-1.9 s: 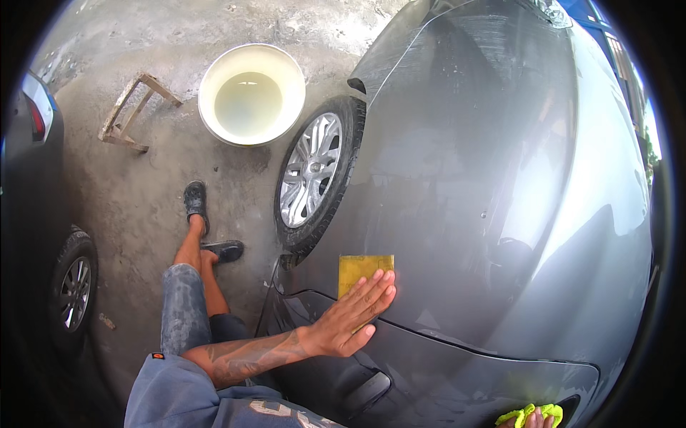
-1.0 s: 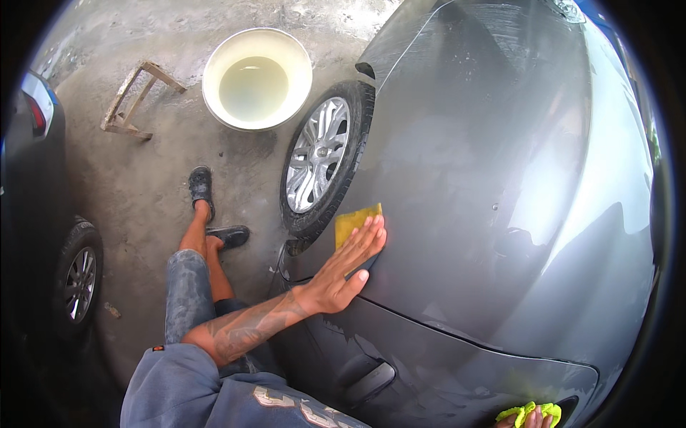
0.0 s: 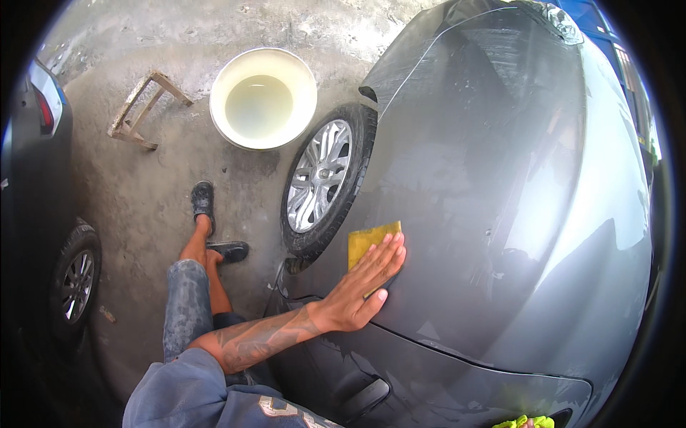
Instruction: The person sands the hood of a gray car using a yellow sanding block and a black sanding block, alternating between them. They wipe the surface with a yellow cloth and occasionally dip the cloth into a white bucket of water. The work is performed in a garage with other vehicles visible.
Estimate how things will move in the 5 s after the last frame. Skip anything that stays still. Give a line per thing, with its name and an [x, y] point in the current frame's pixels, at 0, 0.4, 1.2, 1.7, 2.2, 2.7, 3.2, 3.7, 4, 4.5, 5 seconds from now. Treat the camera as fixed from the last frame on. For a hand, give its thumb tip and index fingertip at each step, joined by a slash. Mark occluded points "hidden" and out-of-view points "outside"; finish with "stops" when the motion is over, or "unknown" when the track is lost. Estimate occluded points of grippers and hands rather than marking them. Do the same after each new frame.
yellow sanding block with black sandpaper: [373, 251] [383, 192] [387, 158] [388, 166] [391, 222] [396, 166] [391, 120] [401, 168] [391, 117] [404, 175] [398, 204]
left hand: [383, 295]/[402, 250] [403, 219]/[408, 174] [411, 181]/[411, 141] [407, 191]/[409, 152] [409, 264]/[418, 215] [417, 197]/[421, 154] [414, 134]/[407, 102] [420, 206]/[424, 164] [412, 146]/[412, 108] [423, 215]/[432, 169] [412, 245]/[422, 198]
right hand: outside/[529, 422] outside/[530, 420] [497, 421]/[522, 410] [495, 420]/[518, 408] [490, 422]/[511, 411] [490, 426]/[509, 415] [492, 424]/[508, 415] outside/[504, 421] outside/[501, 421] outside/[495, 427] outside

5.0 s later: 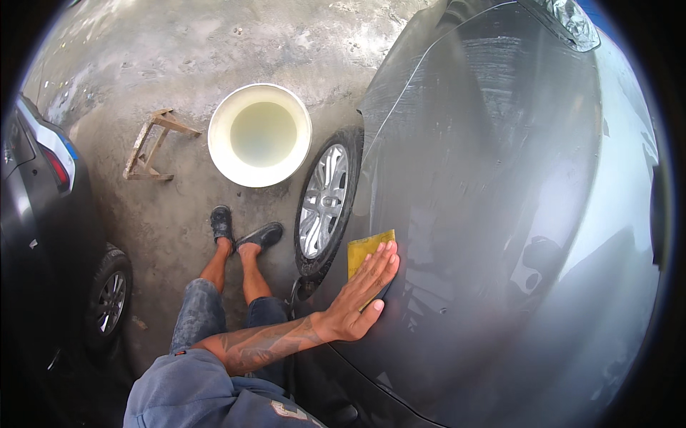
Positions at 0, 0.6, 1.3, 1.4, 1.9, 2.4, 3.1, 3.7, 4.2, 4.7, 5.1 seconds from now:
yellow sanding block with black sandpaper: [371, 262] [374, 164] [378, 275] [383, 224] [381, 169] [380, 180] [394, 183] [397, 272] [397, 292] [408, 245] [404, 216]
left hand: [382, 301]/[397, 255] [394, 182]/[398, 137] [392, 317]/[409, 270] [403, 259]/[416, 209] [409, 213]/[414, 163] [410, 220]/[415, 172] [420, 242]/[431, 190] [414, 310]/[435, 263] [415, 316]/[439, 270] [423, 279]/[447, 227] [420, 255]/[439, 202]

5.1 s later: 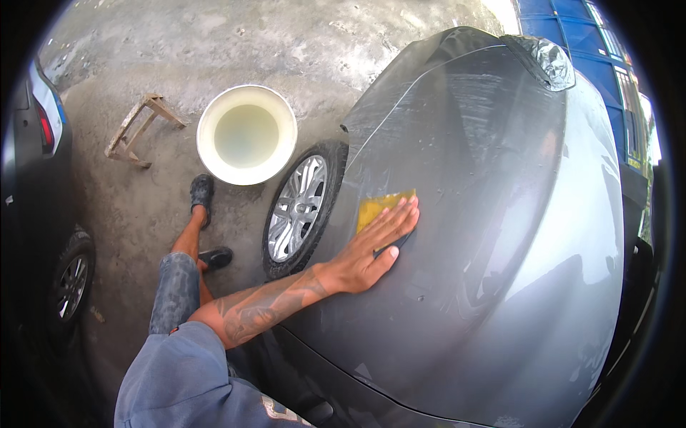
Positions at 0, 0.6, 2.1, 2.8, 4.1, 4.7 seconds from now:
yellow sanding block with black sandpaper: [385, 218] [378, 190] [362, 216] [333, 236] [349, 191] [367, 262]
left hand: [397, 254]/[417, 209] [395, 235]/[409, 195] [375, 230]/[385, 190] [346, 243]/[353, 208] [364, 222]/[370, 184] [382, 287]/[403, 244]

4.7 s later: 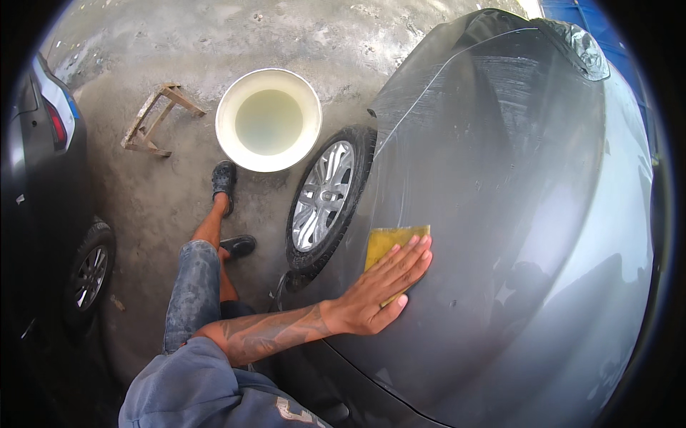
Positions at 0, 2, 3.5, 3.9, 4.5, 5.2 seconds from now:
yellow sanding block with black sandpaper: [394, 257] [393, 278] [408, 158] [429, 170] [372, 231] [71, 106]
left hand: [410, 285]/[434, 238] [406, 315]/[428, 270] [431, 210]/[445, 163] [449, 231]/[467, 179] [364, 229]/[386, 216] [55, 81]/[81, 68]

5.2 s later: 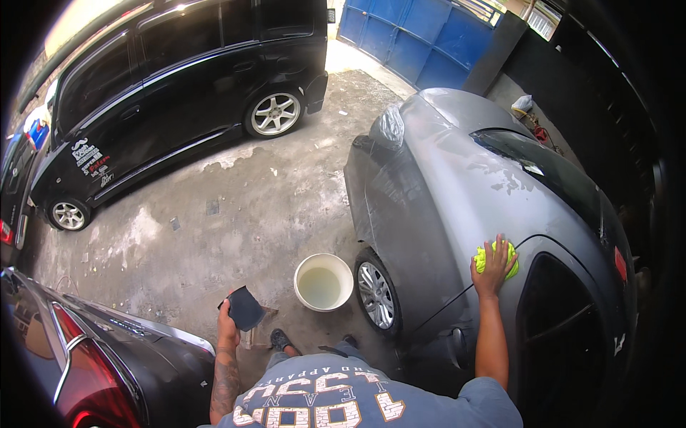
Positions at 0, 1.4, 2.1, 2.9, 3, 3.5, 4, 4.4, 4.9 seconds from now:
yellow sanding block with black sandpaper: [243, 308] [229, 173] [310, 241] [202, 267] [197, 265] [178, 262] [229, 279] [321, 233] [387, 164]
neon yellow cloth: [496, 259] [237, 191] [298, 186] [329, 286] [325, 290] [325, 283] [321, 247] [446, 157] [449, 162]
left hand: [223, 299]/[235, 291] [214, 158]/[233, 168] [301, 174]/[299, 180] [316, 281]/[322, 280] [314, 284]/[322, 282] [298, 279]/[305, 280] [323, 245]/[326, 255] [451, 149]/[457, 165] [446, 155]/[453, 155]
right hand: [477, 260]/[485, 245] [239, 163]/[227, 171] [310, 244]/[311, 242] [204, 265]/[201, 265] [200, 263]/[196, 264] [199, 257]/[194, 262] [235, 275]/[235, 290] [327, 235]/[328, 250] [390, 151]/[395, 169]

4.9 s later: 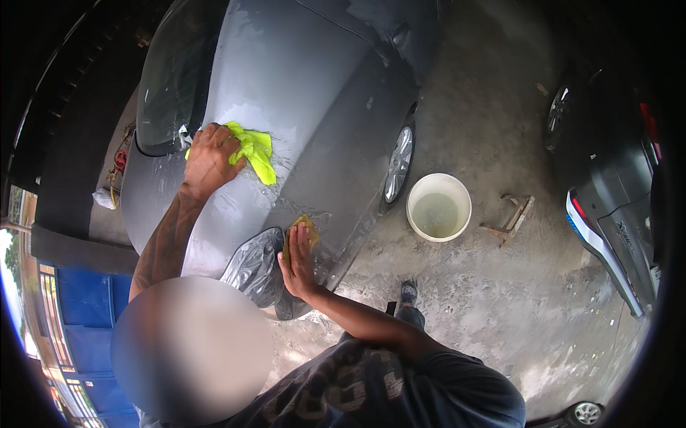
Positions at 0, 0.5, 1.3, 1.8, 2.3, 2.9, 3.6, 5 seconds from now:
yellow sanding block with black sandpaper: [301, 238] [313, 196] [311, 182] [330, 149] [313, 181] [325, 155] stops
neon yellow cloth: [247, 148] [229, 96] [234, 98] [238, 95] [236, 98] stops
left hand: [239, 159]/[233, 148] [216, 100]/[207, 95] [227, 96]/[217, 93] [227, 96]/[217, 93] [225, 97]/[217, 90] [223, 98]/[217, 83] [222, 95]/[226, 76] [222, 97]/[224, 84]
right hand: [281, 249]/[299, 221] [292, 197]/[313, 172] [293, 189]/[309, 162] [306, 166]/[321, 139] [290, 182]/[312, 156] [302, 164]/[321, 138] [305, 155]/[328, 132] [309, 155]/[326, 132]

